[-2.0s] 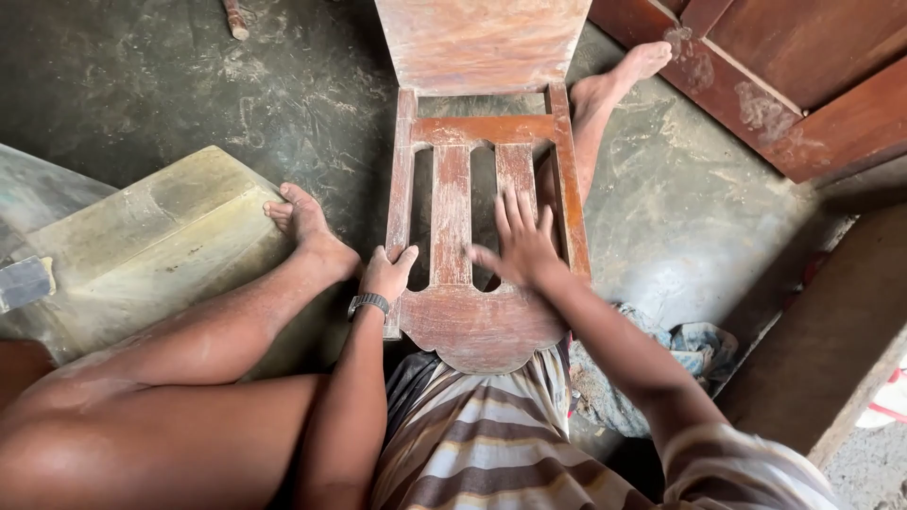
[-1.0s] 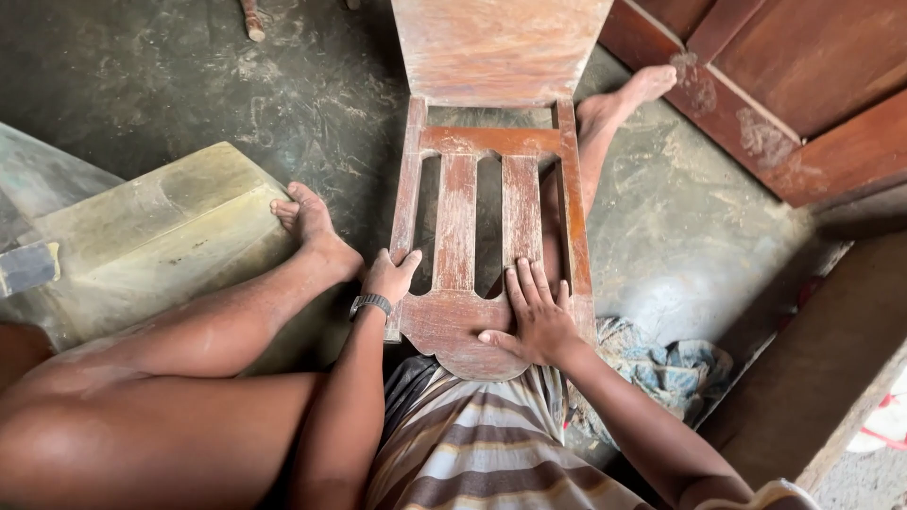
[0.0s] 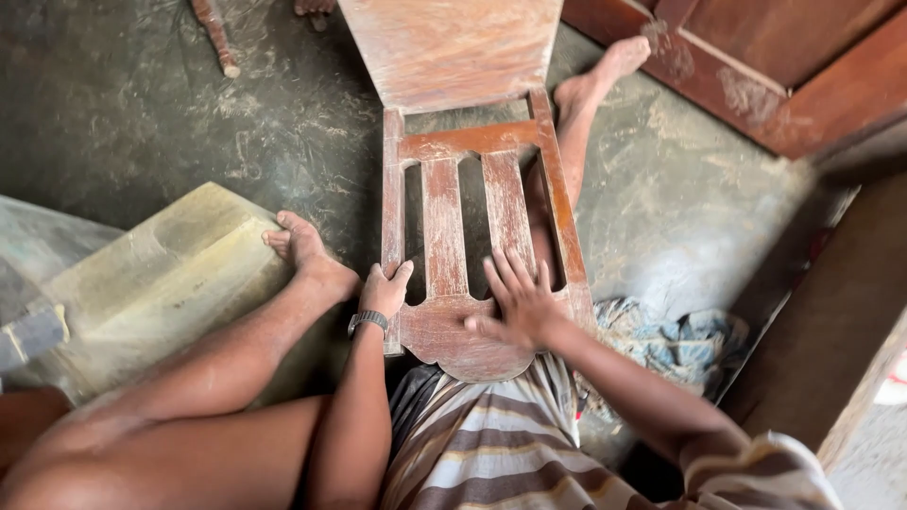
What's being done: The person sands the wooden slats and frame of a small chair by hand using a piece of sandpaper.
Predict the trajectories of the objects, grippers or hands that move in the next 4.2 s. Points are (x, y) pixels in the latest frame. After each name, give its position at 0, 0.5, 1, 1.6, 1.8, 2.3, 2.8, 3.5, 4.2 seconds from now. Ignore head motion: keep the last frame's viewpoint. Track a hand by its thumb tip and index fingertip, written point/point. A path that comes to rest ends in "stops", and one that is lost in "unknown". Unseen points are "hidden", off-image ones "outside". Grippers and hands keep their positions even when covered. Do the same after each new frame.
small piece of sandpaper: (506, 193) (504, 158) (515, 223) (522, 256) (511, 239) (515, 196) (504, 176) (511, 253) (524, 273)
right hand: (464, 327)/(486, 264) (461, 199)/(485, 158) (471, 276)/(497, 222) (476, 303)/(504, 255) (477, 284)/(495, 237) (472, 238)/(497, 192) (460, 223)/(485, 172) (479, 323)/(492, 252) (489, 343)/(503, 268)

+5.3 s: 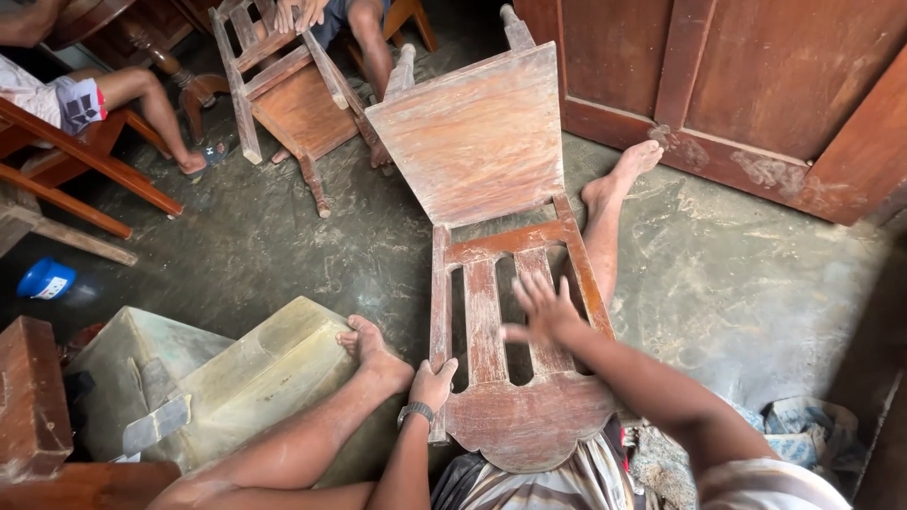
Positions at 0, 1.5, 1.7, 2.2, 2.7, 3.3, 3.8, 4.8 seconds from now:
right hand: (491, 331)/(514, 283) (525, 404)/(534, 339) (500, 328)/(516, 275) (494, 350)/(513, 294) (487, 280)/(515, 238) (513, 392)/(535, 325) (496, 292)/(522, 246) (502, 369)/(515, 308)

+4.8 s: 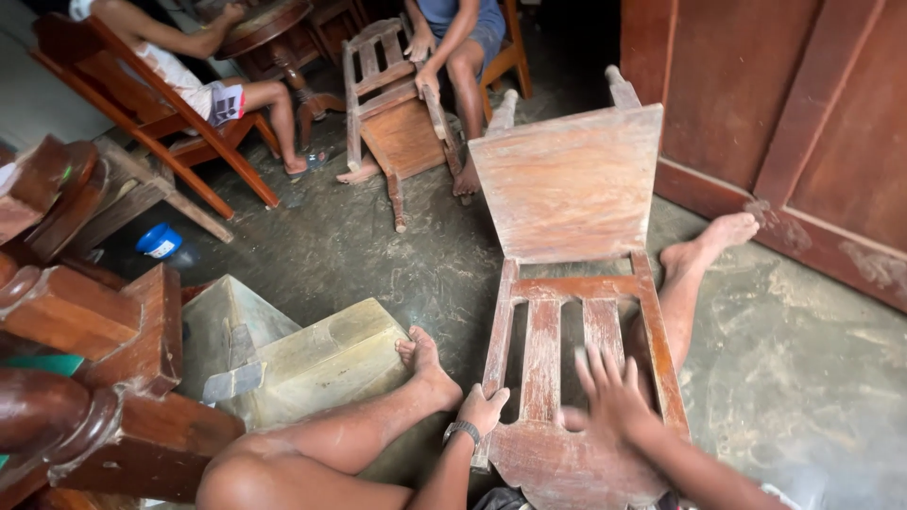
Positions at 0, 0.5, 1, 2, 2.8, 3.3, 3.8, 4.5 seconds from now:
small piece of sandpaper: hidden hidden (603, 388) (609, 386) (616, 388) (613, 375) (609, 362) (619, 378)
left hand: (506, 389)/(491, 397) (507, 388)/(492, 398) (507, 387)/(489, 392) (508, 386)/(493, 397) (510, 386)/(494, 397) (516, 381)/(498, 390) (514, 383)/(483, 381) (515, 384)/(500, 395)
right hand: (554, 413)/(576, 353) (555, 335)/(582, 294) (565, 450)/(587, 383) (579, 448)/(590, 385) (583, 453)/(595, 389) (561, 303)/(589, 273) (574, 409)/(584, 356) (582, 438)/(597, 376)

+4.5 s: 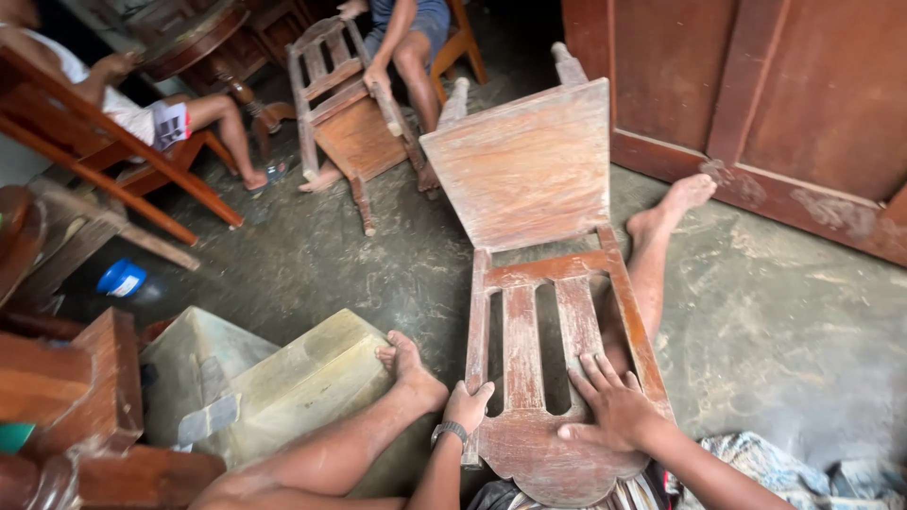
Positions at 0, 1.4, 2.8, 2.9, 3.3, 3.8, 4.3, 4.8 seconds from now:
small piece of sandpaper: (590, 368) hidden (586, 376) (578, 350) (579, 328) hidden hidden hidden
right hand: (558, 434)/(569, 368) (530, 314)/(555, 269) (560, 445)/(567, 375) (551, 411)/(559, 347) (541, 384)/(558, 322) (542, 390)/(553, 327) (549, 393)/(568, 330) (545, 320)/(573, 275)

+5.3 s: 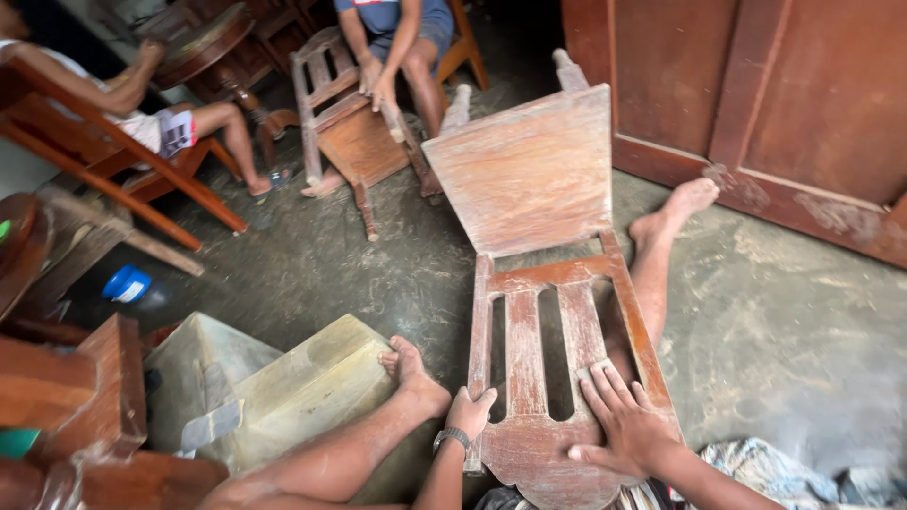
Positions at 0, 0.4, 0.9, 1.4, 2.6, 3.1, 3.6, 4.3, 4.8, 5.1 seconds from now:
small piece of sandpaper: (597, 375) (580, 287) (596, 371) (573, 292) (605, 394) (584, 287) (597, 374) (593, 381) (577, 275) (585, 356)
left hand: (494, 389)/(479, 399) (496, 388)/(482, 401) (494, 383)/(478, 389) (498, 389)/(472, 393) (515, 383)/(500, 384) (504, 384)/(480, 395) (502, 385)/(481, 395) (499, 383)/(477, 390) (501, 379)/(482, 390) (503, 388)/(481, 395)
right hand: (567, 453)/(582, 378) (539, 331)/(562, 284) (569, 429)/(577, 366) (536, 331)/(560, 286) (577, 477)/(591, 402) (543, 325)/(566, 281) (566, 440)/(576, 372) (553, 454)/(572, 385) (534, 312)/(562, 275) (558, 423)/(567, 361)

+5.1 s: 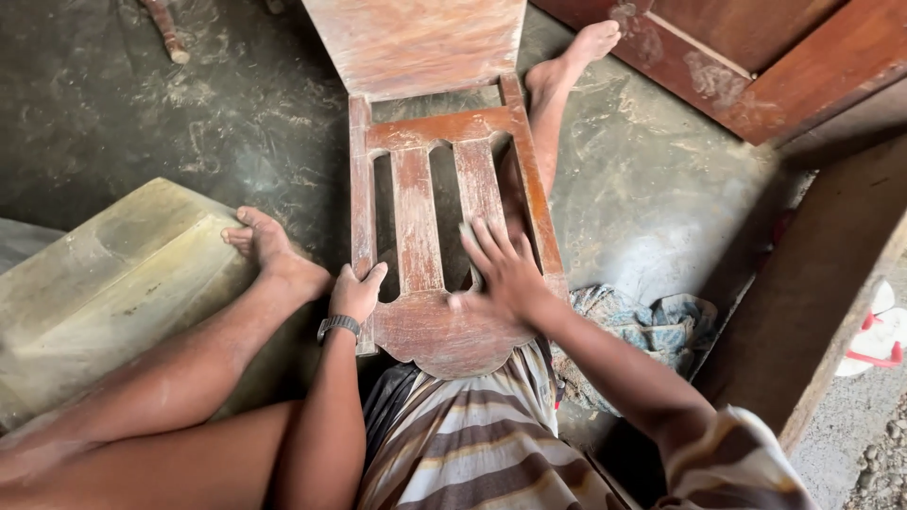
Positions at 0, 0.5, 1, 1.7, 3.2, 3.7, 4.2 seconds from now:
small piece of sandpaper: (482, 232) (475, 136) (496, 272) (494, 249) (478, 176) (495, 225) hidden
right hand: (452, 305)/(462, 238) (433, 170)/(457, 136) (455, 345)/(473, 277) (450, 319)/(473, 254) (434, 234)/(455, 178) (458, 285)/(474, 225) (453, 297)/(473, 239)

